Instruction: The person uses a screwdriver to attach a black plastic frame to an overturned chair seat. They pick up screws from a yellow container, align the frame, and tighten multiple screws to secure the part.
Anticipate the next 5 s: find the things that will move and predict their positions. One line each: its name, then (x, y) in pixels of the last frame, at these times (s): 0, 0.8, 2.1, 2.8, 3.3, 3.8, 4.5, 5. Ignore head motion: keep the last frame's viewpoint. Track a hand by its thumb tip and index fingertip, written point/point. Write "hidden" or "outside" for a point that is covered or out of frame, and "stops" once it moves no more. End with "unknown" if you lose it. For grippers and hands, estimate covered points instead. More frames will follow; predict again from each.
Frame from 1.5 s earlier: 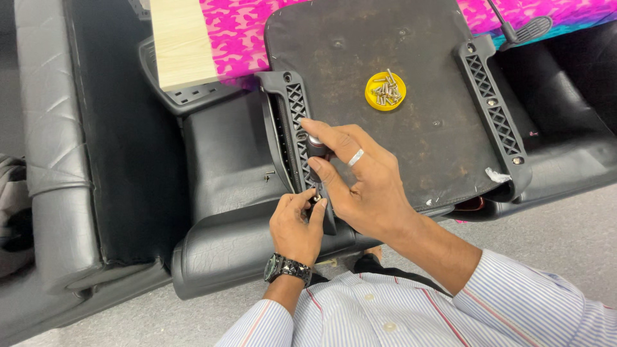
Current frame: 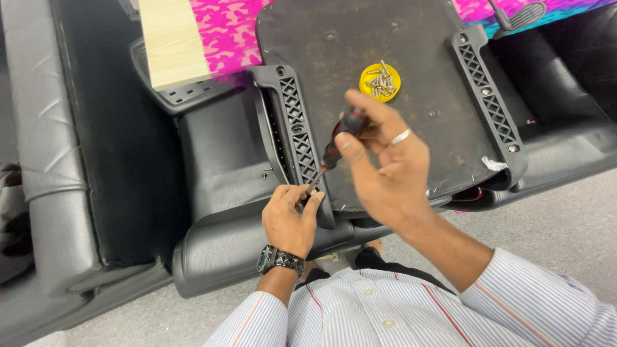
red and black screwdriver: (336, 147) (387, 147) (446, 139) (459, 129) (456, 136) (448, 151) (469, 110) (475, 84)
silver screw: (312, 193) hidden (389, 148) (398, 123) (352, 85) hidden hidden hidden
silver screw: hidden hidden hidden hidden hidden (355, 93) (400, 70) (429, 67)
left hand: (320, 194)/(309, 189) (318, 194)/(303, 197) (387, 146)/(374, 140) (397, 123)/(389, 123) (345, 79)/(339, 74) (358, 94)/(349, 88) (402, 75)/(401, 78) (424, 77)/(421, 76)
right hand: (340, 141)/(353, 95) (405, 124)/(413, 103) (412, 137)/(410, 130) (430, 123)/(420, 117) (429, 132)/(419, 126) (421, 140)/(409, 127) (434, 91)/(432, 91) (442, 70)/(429, 66)

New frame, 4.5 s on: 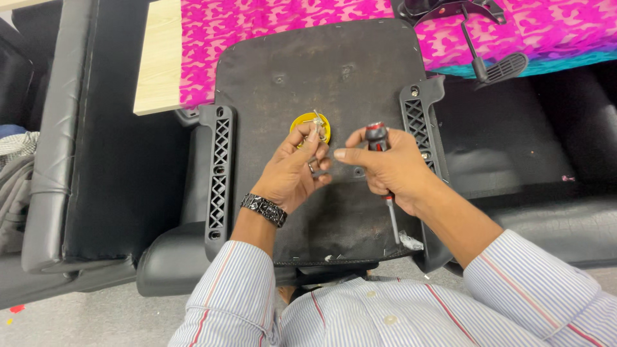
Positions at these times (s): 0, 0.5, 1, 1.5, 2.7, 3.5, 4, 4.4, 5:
red and black screwdriver: (386, 178) (369, 158) (336, 178) (301, 213) (275, 270) (260, 268) (258, 262) (234, 223) (191, 225)
silver screw: (316, 126) (325, 132) (289, 158) (265, 201) (202, 240) (219, 245) stops
left hand: (315, 132)/(321, 133) (319, 142)/(327, 138) (293, 164)/(308, 162) (267, 206)/(278, 215) (189, 239)/(199, 230) (219, 247)/(221, 237) stops
right hand: (343, 154)/(350, 151) (324, 141)/(325, 131) (294, 157)/(303, 151) (261, 199)/(270, 193) (239, 246)/(258, 219) (244, 254)/(259, 213) (243, 246)/(260, 205) (221, 214)/(251, 171) (187, 219)/(197, 187)

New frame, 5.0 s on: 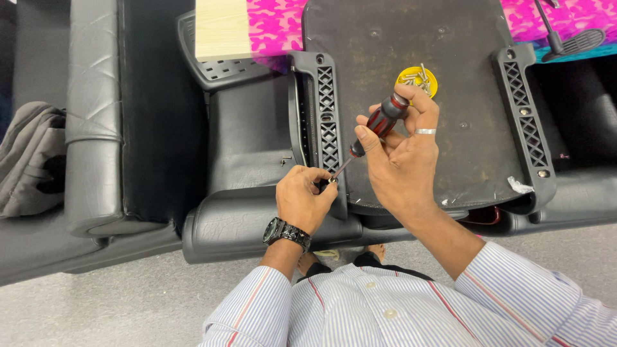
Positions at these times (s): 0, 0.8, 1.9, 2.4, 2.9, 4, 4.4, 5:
red and black screwdriver: (369, 135) (354, 141) (340, 143) (338, 146) (338, 150) (359, 136) (391, 136) (345, 147)
right hand: (361, 130)/(399, 89) (341, 146)/(367, 104) (333, 149)/(349, 108) (329, 157)/(348, 118) (336, 164)/(353, 129) (352, 136)/(386, 103) (398, 120)/(437, 87) (332, 159)/(349, 124)

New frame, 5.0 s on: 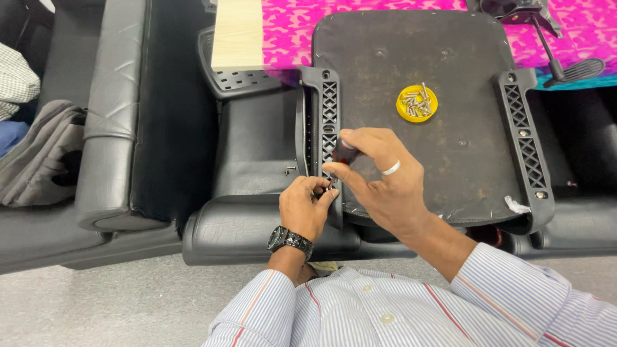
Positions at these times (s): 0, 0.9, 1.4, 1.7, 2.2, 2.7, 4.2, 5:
red and black screwdriver: (342, 156) (350, 143) (351, 143) (351, 141) (347, 137) (381, 115) (369, 149) (405, 162)
left hand: (337, 192)/(328, 186) (338, 190)/(329, 183) (337, 188)/(329, 181) (337, 186)/(330, 177) (338, 183)/(329, 173) (342, 176)/(331, 178) (310, 196)/(309, 194) (337, 179)/(336, 171)
right hand: (330, 167)/(347, 135) (346, 143)/(350, 107) (340, 149)/(351, 110) (342, 143)/(350, 107) (354, 129)/(349, 93) (385, 94)/(403, 56) (350, 166)/(371, 147) (384, 175)/(400, 154)

